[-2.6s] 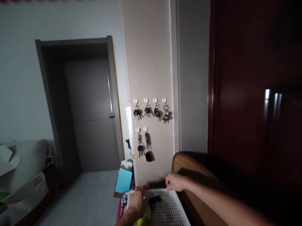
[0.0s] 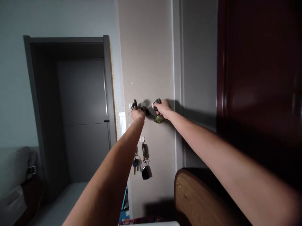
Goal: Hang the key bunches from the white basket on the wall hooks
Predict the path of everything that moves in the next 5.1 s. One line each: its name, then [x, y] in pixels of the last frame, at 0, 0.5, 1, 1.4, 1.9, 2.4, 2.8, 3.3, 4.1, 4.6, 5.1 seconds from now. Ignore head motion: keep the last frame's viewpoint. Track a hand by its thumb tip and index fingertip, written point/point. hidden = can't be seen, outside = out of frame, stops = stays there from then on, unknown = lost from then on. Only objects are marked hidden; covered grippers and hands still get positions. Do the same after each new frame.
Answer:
key bunch with metal clip: [136, 163] [136, 163] [136, 163] [136, 160] [134, 161] hidden hidden hidden outside outside [157, 221]
key bunch with brass ornament: [159, 117] [154, 169] hidden hidden hidden hidden hidden hidden hidden hidden hidden
key bunch with round black key: [134, 105] [136, 144] hidden hidden hidden hidden hidden hidden hidden hidden hidden
key bunch with dark round tag: [158, 104] [146, 147] hidden hidden hidden hidden hidden hidden hidden hidden hidden
left hand: [140, 110]/[141, 107] [138, 148]/[143, 149] unknown
right hand: [153, 105]/[155, 106] [144, 152]/[142, 149] [150, 177]/[149, 175] [144, 152]/[143, 155] [140, 151]/[139, 155] outside outside outside outside [154, 209]/[154, 213] [151, 203]/[151, 210]

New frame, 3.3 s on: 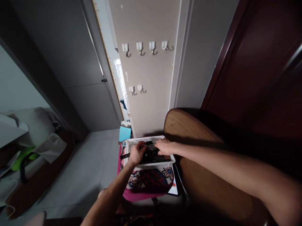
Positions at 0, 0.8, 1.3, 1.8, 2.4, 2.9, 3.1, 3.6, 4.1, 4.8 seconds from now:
key bunch with metal clip: hidden [144, 139] [150, 135] [150, 130] [152, 127] [148, 117] [144, 98] [130, 69] [130, 70] [129, 72]
left hand: [146, 147]/[146, 144] [143, 136]/[142, 133] [152, 133]/[153, 135] [151, 130]/[154, 132] [154, 126]/[154, 128] [149, 126]/[149, 126] [146, 116]/[146, 115] [137, 99]/[138, 97] [135, 106]/[136, 104] [151, 154]/[154, 150]
right hand: [160, 154]/[158, 151] [148, 141]/[149, 143] [149, 129]/[149, 131] [147, 124]/[147, 129] [150, 122]/[150, 126] [147, 107]/[147, 110] [141, 89]/[141, 93] [128, 57]/[129, 56] unknown

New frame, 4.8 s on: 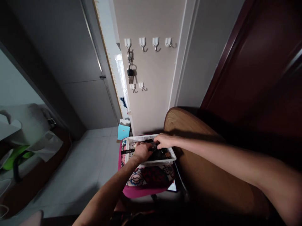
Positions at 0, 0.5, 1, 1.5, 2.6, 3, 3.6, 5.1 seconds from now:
small bunch of black-headed keys: hidden hidden [150, 138] [150, 128] [143, 58] [145, 62] stops
left hand: [152, 152]/[155, 148] [149, 147]/[152, 144] [152, 142]/[150, 136] [153, 133]/[151, 128] [141, 75]/[142, 69] [141, 88]/[142, 84] [149, 155]/[153, 150] [153, 143]/[154, 141]
right hand: [159, 148]/[158, 147] [154, 141]/[154, 142] [151, 132]/[152, 134] [151, 122]/[152, 124] [145, 49]/[144, 51] [148, 57]/[147, 58] [159, 151]/[157, 149] [152, 134]/[151, 131]

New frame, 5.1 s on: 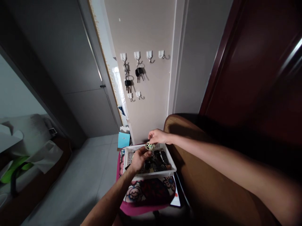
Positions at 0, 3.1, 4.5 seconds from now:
key bunch with brass ornament: [150, 147] [154, 139] [149, 108]
left hand: [151, 153]/[152, 151] [143, 133]/[144, 130] [145, 101]/[146, 99]
right hand: [150, 143]/[149, 140] [156, 130]/[156, 131] [150, 94]/[151, 97]

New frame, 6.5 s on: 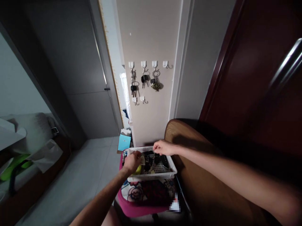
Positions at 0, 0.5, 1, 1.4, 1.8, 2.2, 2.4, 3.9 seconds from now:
keychain with yellow tag and black strap: [139, 168] hidden hidden hidden hidden hidden hidden [146, 163]
left hand: [141, 159]/[142, 156] [142, 161]/[143, 160] [141, 162]/[143, 160] [142, 161]/[143, 160] [142, 159]/[143, 161] [142, 165]/[143, 158] [141, 164]/[143, 157] [142, 159]/[146, 153]
right hand: [156, 152]/[154, 153] [159, 160]/[157, 161] [164, 158]/[159, 157] [163, 165]/[160, 162] [160, 166]/[156, 161] [160, 170]/[156, 164] [160, 165]/[156, 160] [157, 156]/[156, 158]

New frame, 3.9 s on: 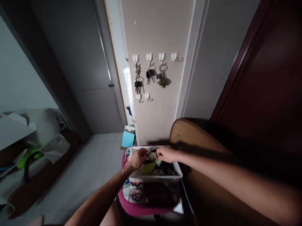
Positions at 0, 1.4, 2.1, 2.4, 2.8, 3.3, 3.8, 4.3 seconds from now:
key bunch with round black key: hidden hidden hidden [149, 154] [158, 147] [161, 147] [163, 155] [151, 149]
keychain with yellow tag and black strap: [149, 166] [157, 162] [139, 161] [140, 164] [141, 161] stops
left hand: [144, 160]/[149, 154] [145, 156]/[147, 151] [138, 150]/[142, 148] [138, 151]/[144, 152] [155, 155]/[157, 149] [157, 168]/[159, 169] [157, 168]/[158, 168] [151, 145]/[151, 147]
right hand: [160, 158]/[159, 160] [161, 150]/[160, 152] [166, 164]/[162, 163] [159, 150]/[156, 150] [155, 144]/[155, 146] [156, 144]/[156, 148] [161, 152]/[161, 155] [160, 154]/[157, 155]

